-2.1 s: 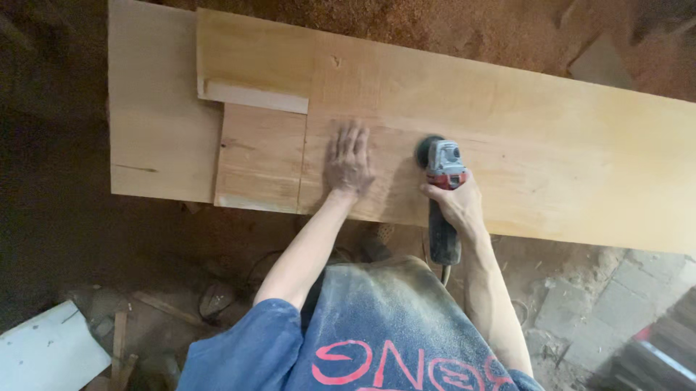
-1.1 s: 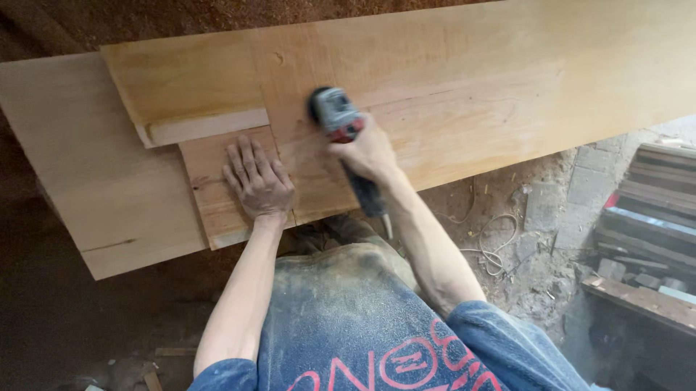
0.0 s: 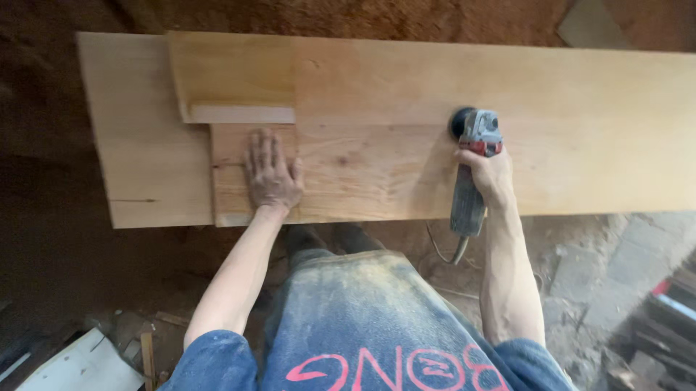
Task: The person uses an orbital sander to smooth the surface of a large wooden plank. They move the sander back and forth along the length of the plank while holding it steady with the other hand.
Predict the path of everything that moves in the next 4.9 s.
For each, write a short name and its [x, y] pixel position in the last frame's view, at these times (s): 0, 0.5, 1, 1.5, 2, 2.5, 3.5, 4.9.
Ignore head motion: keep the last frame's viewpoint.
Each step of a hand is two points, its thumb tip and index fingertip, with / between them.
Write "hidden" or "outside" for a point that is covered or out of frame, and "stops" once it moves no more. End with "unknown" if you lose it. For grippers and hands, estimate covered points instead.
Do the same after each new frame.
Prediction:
grey and red power sander: [478, 150] [396, 151] [383, 135] [481, 150] [400, 182] [405, 206] [448, 214] [385, 246]
left hand: [298, 161]/[274, 133] [325, 157]/[306, 124] [337, 163]/[321, 131] [325, 162]/[310, 133] [326, 159]/[316, 132] [327, 160]/[319, 131] [344, 171]/[326, 131] [340, 159]/[336, 128]
right hand: [458, 154]/[467, 146] [379, 159]/[403, 140] [369, 146]/[394, 131] [461, 152]/[470, 144] [387, 193]/[410, 175] [388, 214]/[411, 200] [427, 216]/[447, 207] [367, 256]/[391, 227]

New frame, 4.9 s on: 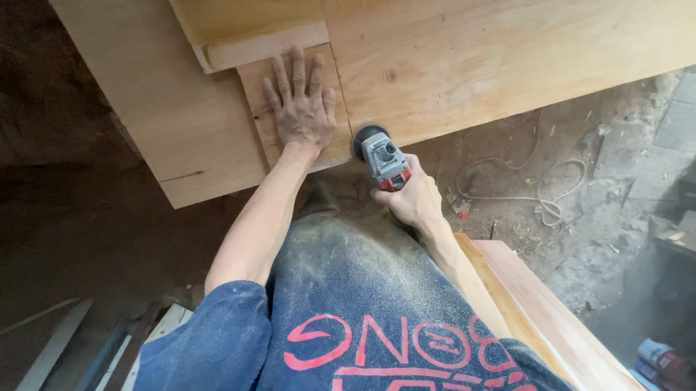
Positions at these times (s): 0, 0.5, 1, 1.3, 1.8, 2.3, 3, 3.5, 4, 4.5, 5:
grey and red power sander: [395, 180] [458, 169] [451, 160] [457, 160] [567, 134] [434, 151] [458, 115] [556, 99] [383, 113] [440, 75] [574, 45]
left hand: [330, 91]/[318, 54] [347, 106]/[314, 55] [347, 110]/[332, 70] [368, 111]/[341, 71] [356, 117]/[331, 76] [337, 106]/[326, 79] [348, 114]/[318, 80] [350, 119]/[320, 84] [329, 113]/[303, 84] [347, 123]/[312, 84] [344, 123]/[314, 87]
right hand: [376, 194]/[399, 158] [437, 174]/[459, 158] [434, 171]/[460, 149] [441, 169]/[466, 145] [543, 133]/[551, 125] [416, 165]/[440, 135] [438, 127]/[461, 106] [532, 103]/[541, 96] [367, 127]/[390, 99] [423, 90]/[447, 65] [548, 51]/[556, 47]

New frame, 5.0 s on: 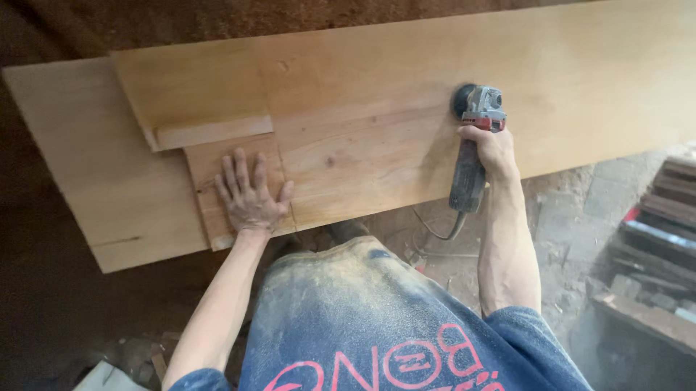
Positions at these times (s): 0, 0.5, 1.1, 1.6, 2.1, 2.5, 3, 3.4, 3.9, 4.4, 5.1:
grey and red power sander: [481, 127] [328, 139] [355, 123] [331, 129] [423, 106] [415, 86] [260, 78] [381, 62] [365, 77] [202, 87] [360, 67]
left hand: [290, 184]/[259, 153] [286, 168]/[250, 135] [285, 173]/[252, 139] [285, 172]/[249, 142] [279, 171]/[249, 142] [277, 173]/[245, 144] [281, 173]/[254, 147] [286, 174]/[259, 147] [283, 180]/[254, 153] [285, 181]/[251, 155] [261, 177]/[223, 150]
right hand: [462, 131]/[468, 127] [310, 153]/[327, 132] [337, 138]/[347, 118] [317, 145]/[331, 122] [403, 120]/[413, 103] [394, 95]/[408, 77] [244, 97]/[271, 65] [362, 76]/[368, 56] [345, 90]/[354, 70] [188, 113]/[209, 83] [342, 83]/[351, 65]

